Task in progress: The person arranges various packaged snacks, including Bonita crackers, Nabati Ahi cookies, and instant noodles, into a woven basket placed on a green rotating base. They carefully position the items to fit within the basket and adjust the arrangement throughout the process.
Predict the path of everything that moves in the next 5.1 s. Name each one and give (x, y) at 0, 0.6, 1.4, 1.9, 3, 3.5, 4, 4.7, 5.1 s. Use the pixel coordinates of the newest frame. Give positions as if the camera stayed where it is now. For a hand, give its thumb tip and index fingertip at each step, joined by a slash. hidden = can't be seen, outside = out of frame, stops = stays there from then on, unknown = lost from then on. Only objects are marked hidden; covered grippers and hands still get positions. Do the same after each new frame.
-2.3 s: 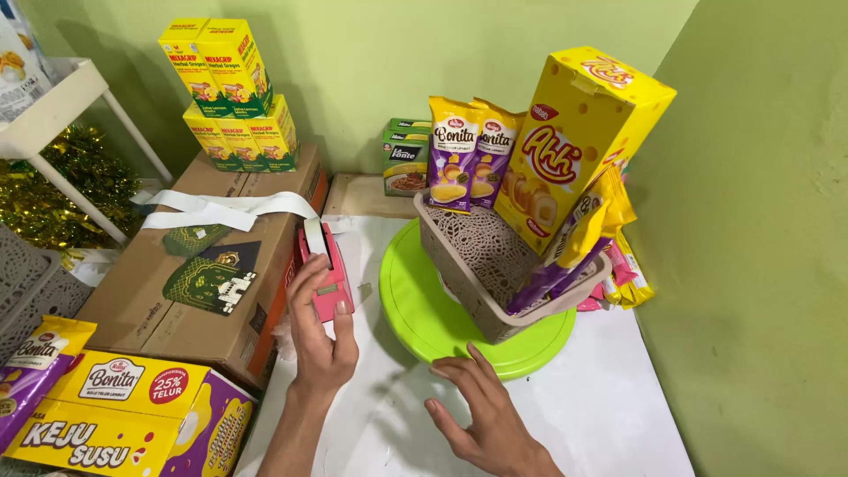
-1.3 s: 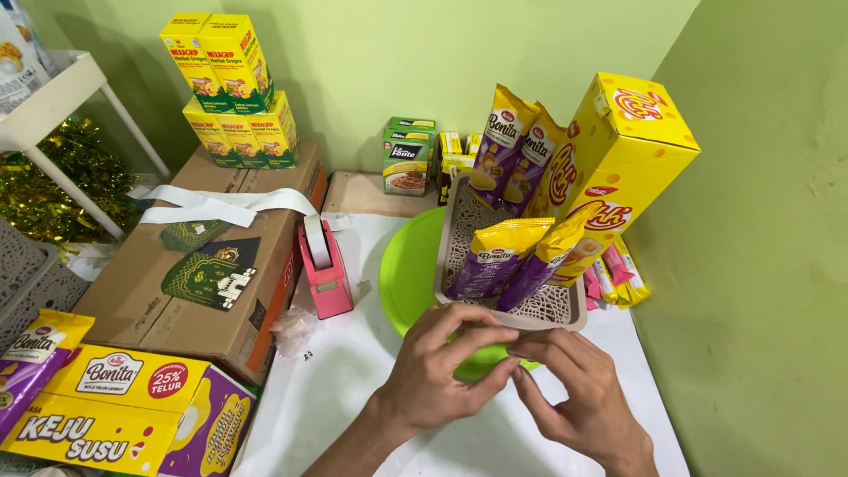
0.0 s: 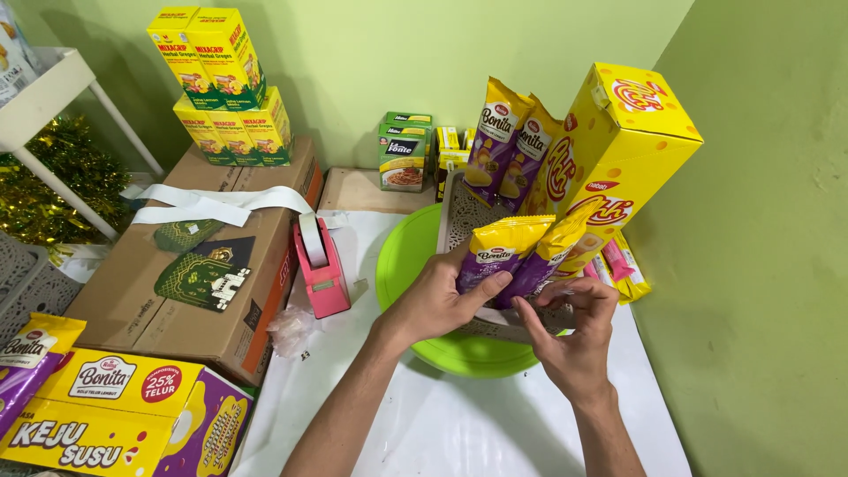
left hand: (506, 276)/(510, 241) (509, 291)/(505, 245) (516, 296)/(507, 244) (514, 296)/(506, 248) (506, 295)/(506, 252) (511, 295)/(504, 253) (505, 294)/(503, 251) (513, 297)/(504, 256) (505, 298)/(503, 252)
right hand: (517, 304)/(570, 291) (546, 313)/(559, 305) (530, 296)/(537, 300) (524, 295)/(530, 299) (516, 284)/(526, 294) (519, 287)/(527, 296) (518, 280)/(532, 295) (543, 284)/(557, 303) (515, 286)/(546, 317)

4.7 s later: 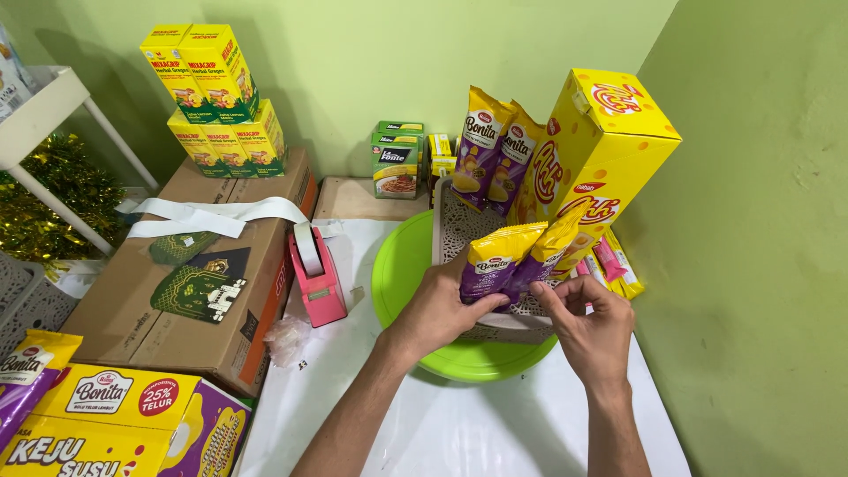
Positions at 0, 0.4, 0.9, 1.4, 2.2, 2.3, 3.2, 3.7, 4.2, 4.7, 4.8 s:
beige woven plastic basket: (498, 269) (498, 269) (498, 269) (500, 268) (482, 260) stops
yellow and purple Bonita snack packet: (496, 265) (494, 264) (495, 262) (581, 221) (581, 221) (581, 221) (585, 204) (587, 201) (587, 200) (584, 207) (584, 207)
yellow and purple Bonita snack packet: (480, 144) (480, 144) (480, 144) (480, 144) (480, 144) (480, 144) (416, 187) (419, 191) (417, 190) (414, 200) (414, 200)
left hand: (504, 298)/(495, 259) (497, 300)/(494, 255) (517, 319)/(472, 220) (405, 281)/(399, 238) (388, 270)/(367, 241) (394, 259)/(362, 226) (441, 236)/(412, 202) (440, 242)/(410, 203) (445, 238)/(405, 198) (377, 253)/(366, 231) (373, 254)/(367, 237)
right hand: (534, 286)/(549, 303) (506, 287)/(538, 317) (530, 315)/(537, 319) (576, 305)/(573, 291) (580, 297)/(581, 269) (585, 293)/(602, 264) (532, 233)/(544, 225) (533, 232)/(542, 228) (528, 229)/(547, 222) (620, 283)/(615, 252) (602, 289)/(600, 269)

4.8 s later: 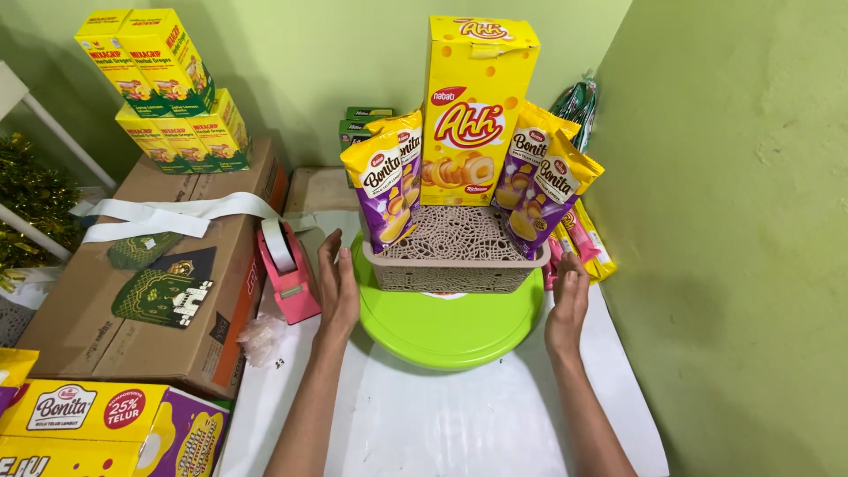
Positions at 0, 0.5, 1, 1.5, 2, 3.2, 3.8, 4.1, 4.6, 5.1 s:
left hand: (342, 249)/(337, 231) (353, 266)/(346, 248) (359, 255)/(355, 236) (358, 269)/(350, 245) (357, 268)/(350, 243) (357, 269)/(350, 245) (357, 270)/(350, 245) (355, 268)/(350, 245) (356, 267)/(350, 244) (346, 267)/(348, 245)
right hand: (574, 274)/(572, 253) (541, 280)/(548, 262) (539, 277)/(543, 255) (540, 273)/(547, 251) (540, 274)/(546, 253) stops

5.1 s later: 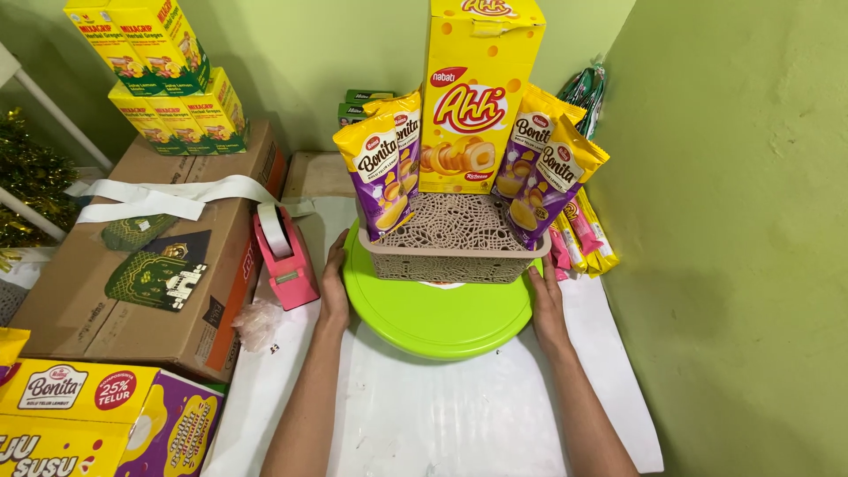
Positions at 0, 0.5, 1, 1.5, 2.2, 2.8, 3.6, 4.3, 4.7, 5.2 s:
right hand: (535, 267)/(545, 248) (534, 268)/(545, 249) (534, 268)/(545, 248) (534, 267)/(545, 249) (534, 268)/(544, 248) (533, 268)/(544, 248) (533, 269)/(545, 249) (554, 271)/(546, 265) stops

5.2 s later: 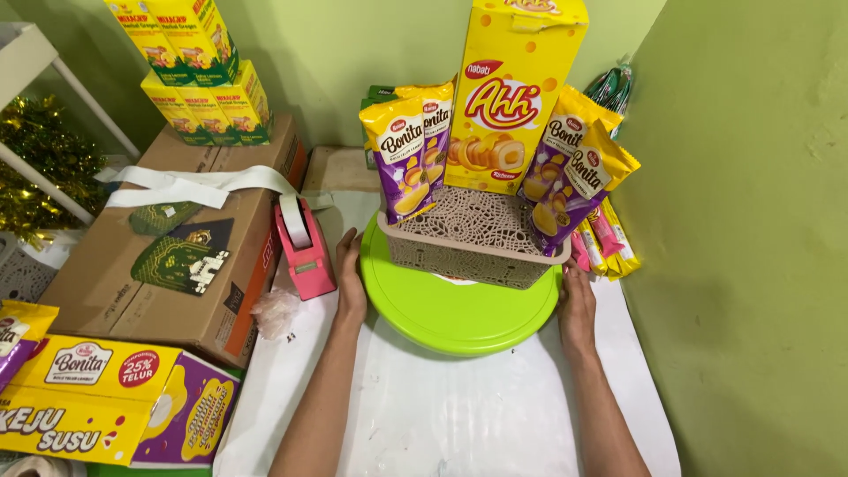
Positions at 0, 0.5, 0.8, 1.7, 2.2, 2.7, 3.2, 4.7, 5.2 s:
green La Fonte pasta box: (371, 133) (371, 133) (371, 133) (388, 105) (326, 79) (399, 115) (532, 180) (492, 161) (493, 157)
left hand: (354, 241)/(350, 228) (327, 149)/(331, 117) (359, 14)/outside (388, 137)/(392, 111) (341, 78)/(319, 36) unknown
right hand: (573, 271)/(568, 254) (696, 184)/(688, 172) (656, 33)/(660, 23) (563, 99)/(559, 67) (691, 98)/(699, 81) (681, 126)/(744, 53) (547, 149)/(524, 78) (508, 146)/(496, 100) (509, 151)/(498, 95)

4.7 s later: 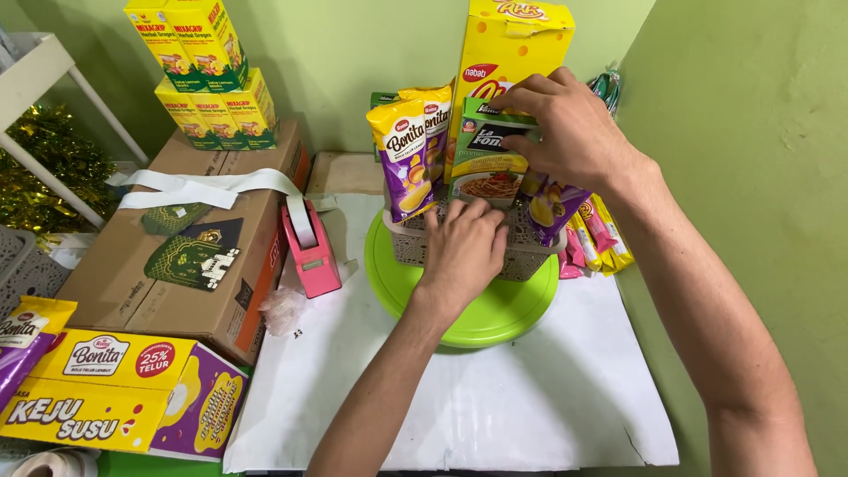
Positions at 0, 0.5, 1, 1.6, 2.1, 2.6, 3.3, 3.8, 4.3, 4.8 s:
yellow and purple Bonita snack packet: (559, 201) (559, 201) (559, 201) (559, 201) (559, 201) (577, 173) (577, 170) (570, 189) stops
left hand: (505, 232)/(500, 223) (509, 239)/(500, 242) (377, 215)/(370, 200) (368, 237)/(380, 216) (398, 198)/(357, 163) (437, 207)/(408, 163) (445, 209)/(411, 166) (423, 57)/(415, 33) (437, 96)/(448, 90) (432, 80)/(417, 47)
right hand: (505, 143)/(494, 101) (506, 148)/(496, 96) (654, 171)/(670, 151) (579, 261)/(558, 242) (561, 218)/(606, 171) (532, 205)/(545, 189) (530, 208)/(563, 173) (594, 59)/outside (486, 53)/(472, 11) (515, 69)/(527, 4)

